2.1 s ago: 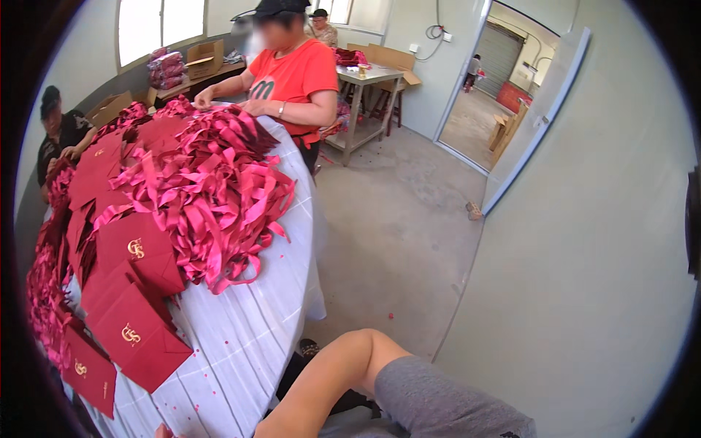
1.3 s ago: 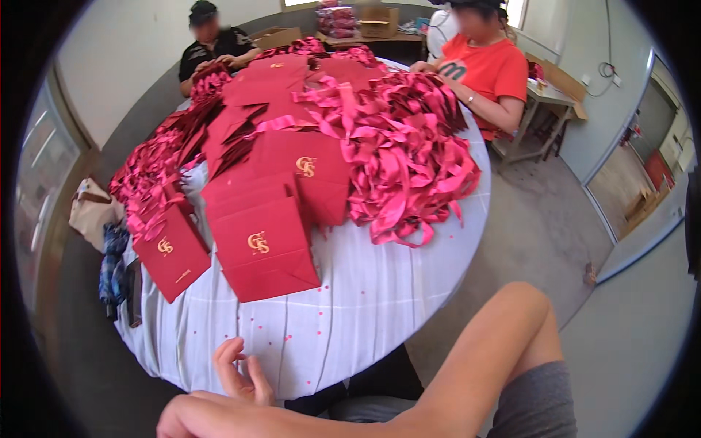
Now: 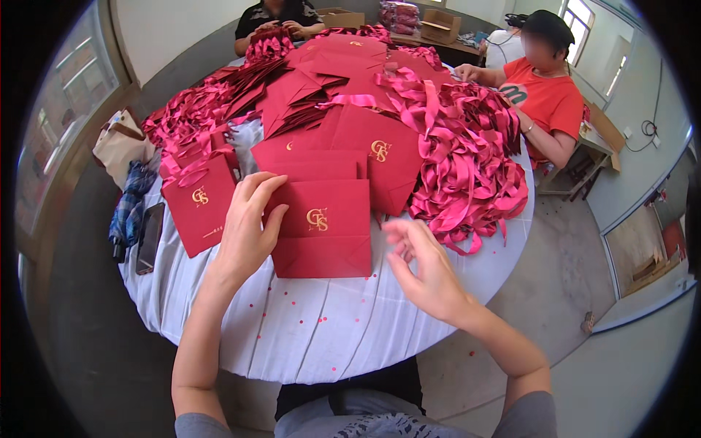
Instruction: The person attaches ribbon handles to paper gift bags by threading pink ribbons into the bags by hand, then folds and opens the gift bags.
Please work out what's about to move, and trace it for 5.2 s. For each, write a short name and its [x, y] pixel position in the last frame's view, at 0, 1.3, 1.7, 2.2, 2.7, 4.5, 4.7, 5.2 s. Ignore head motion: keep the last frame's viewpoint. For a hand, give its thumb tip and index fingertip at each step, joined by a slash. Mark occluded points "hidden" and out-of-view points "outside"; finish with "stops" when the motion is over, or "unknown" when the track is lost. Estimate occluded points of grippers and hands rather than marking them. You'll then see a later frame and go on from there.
red paper gift bag with gold logo: [321, 229] [304, 244] [296, 244] [297, 243] [310, 253] [309, 251] [312, 256] [316, 253]
left hand: [281, 208]/[281, 179] [267, 248]/[268, 225] [264, 247]/[264, 231] [275, 252]/[270, 244] [289, 257]/[285, 248] [266, 261]/[274, 248] [265, 267]/[274, 251] [272, 263]/[280, 250]
right hand: [391, 258]/[386, 228] [328, 243]/[335, 227] [323, 244]/[331, 229] [331, 253]/[336, 243] [341, 254]/[343, 245] [335, 257]/[339, 243] [336, 262]/[337, 248] [340, 260]/[339, 249]

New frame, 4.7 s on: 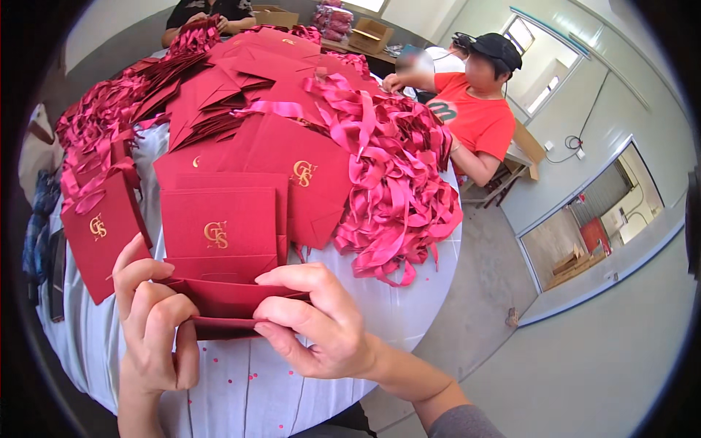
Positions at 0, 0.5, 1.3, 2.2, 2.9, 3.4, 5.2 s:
left hand: [177, 327]/[184, 311] [184, 323]/[190, 310] [179, 322]/[188, 309] [177, 320]/[185, 307] [176, 318]/[181, 308] [176, 316]/[183, 304] [181, 314]/[192, 306]

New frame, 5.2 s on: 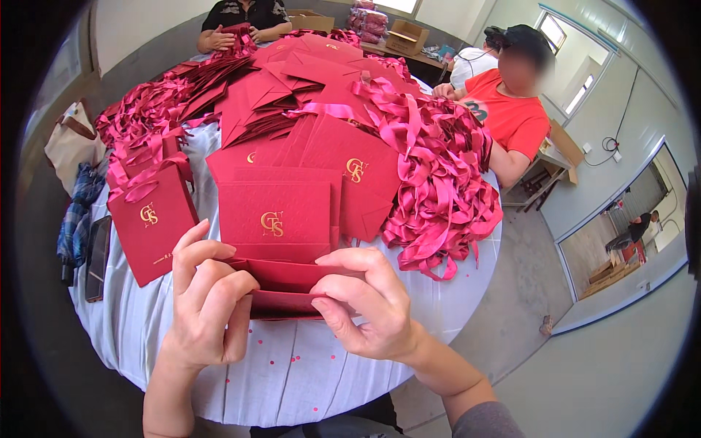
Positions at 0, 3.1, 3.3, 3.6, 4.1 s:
left hand: [233, 296]/[247, 288] [251, 296]/[265, 280] [250, 295]/[263, 279] [250, 294]/[261, 282] [250, 295]/[256, 285]

